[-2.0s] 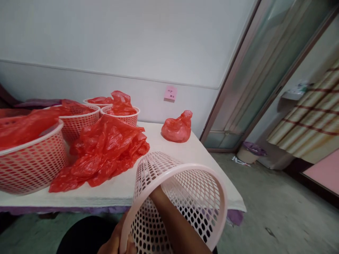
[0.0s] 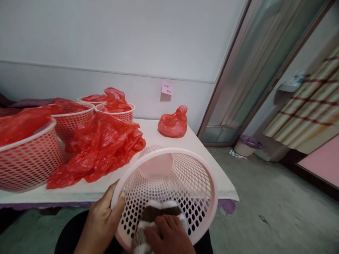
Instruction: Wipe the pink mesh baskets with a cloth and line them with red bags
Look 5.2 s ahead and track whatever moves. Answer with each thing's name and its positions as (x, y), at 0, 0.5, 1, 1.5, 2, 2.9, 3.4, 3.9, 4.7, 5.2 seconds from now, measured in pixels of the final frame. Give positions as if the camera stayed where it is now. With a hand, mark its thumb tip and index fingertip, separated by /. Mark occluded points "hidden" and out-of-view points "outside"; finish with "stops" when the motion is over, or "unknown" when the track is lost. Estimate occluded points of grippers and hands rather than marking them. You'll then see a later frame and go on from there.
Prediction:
pink mesh basket: (163, 192) (166, 194) (166, 191) (165, 193) (170, 196) (168, 194) (172, 196) (173, 195) (173, 191) (171, 192)
brown and white cloth: (155, 222) (143, 224) (141, 219) (144, 200) (147, 194) (148, 224) (159, 201) (145, 207) (145, 226) hidden
left hand: (124, 191)/(125, 179) (129, 189)/(130, 180) (130, 189)/(126, 178) (120, 207)/(125, 207) (124, 208)/(129, 213) (135, 185)/(127, 199) (133, 212)/(130, 225) (132, 201)/(130, 210) (134, 204)/(135, 216) unknown
right hand: (147, 235)/(147, 232) (145, 227)/(139, 221) (144, 222)/(137, 214) (139, 215)/(138, 189) (145, 192)/(141, 182) (151, 228)/(145, 224) (156, 196)/(151, 191) (141, 208)/(140, 205) (139, 219)/(140, 199) (149, 185)/(148, 179)

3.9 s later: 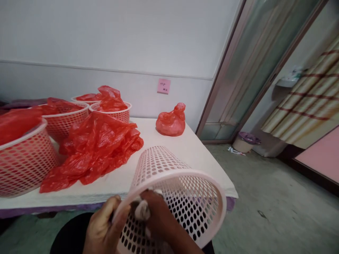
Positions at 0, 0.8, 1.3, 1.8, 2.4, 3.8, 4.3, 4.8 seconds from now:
pink mesh basket: (171, 197) (170, 192) (168, 194) (165, 196) (157, 190) hidden hidden (162, 205)
brown and white cloth: (142, 209) (141, 231) hidden hidden (133, 228) (131, 241) (133, 211) (135, 219)
left hand: (127, 205)/(124, 215) (129, 209)/(131, 221) unknown
right hand: (138, 211)/(137, 208) (135, 223)/(135, 203) (146, 186)/(145, 180) unknown

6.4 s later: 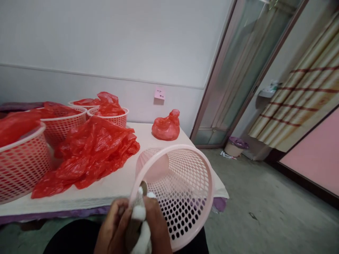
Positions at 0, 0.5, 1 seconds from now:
pink mesh basket: (171, 193) (169, 197) (167, 202)
brown and white cloth: (140, 222) (142, 203) (137, 215)
right hand: (139, 216)/(137, 200) (139, 207)/(137, 189) (135, 221)/(133, 214)

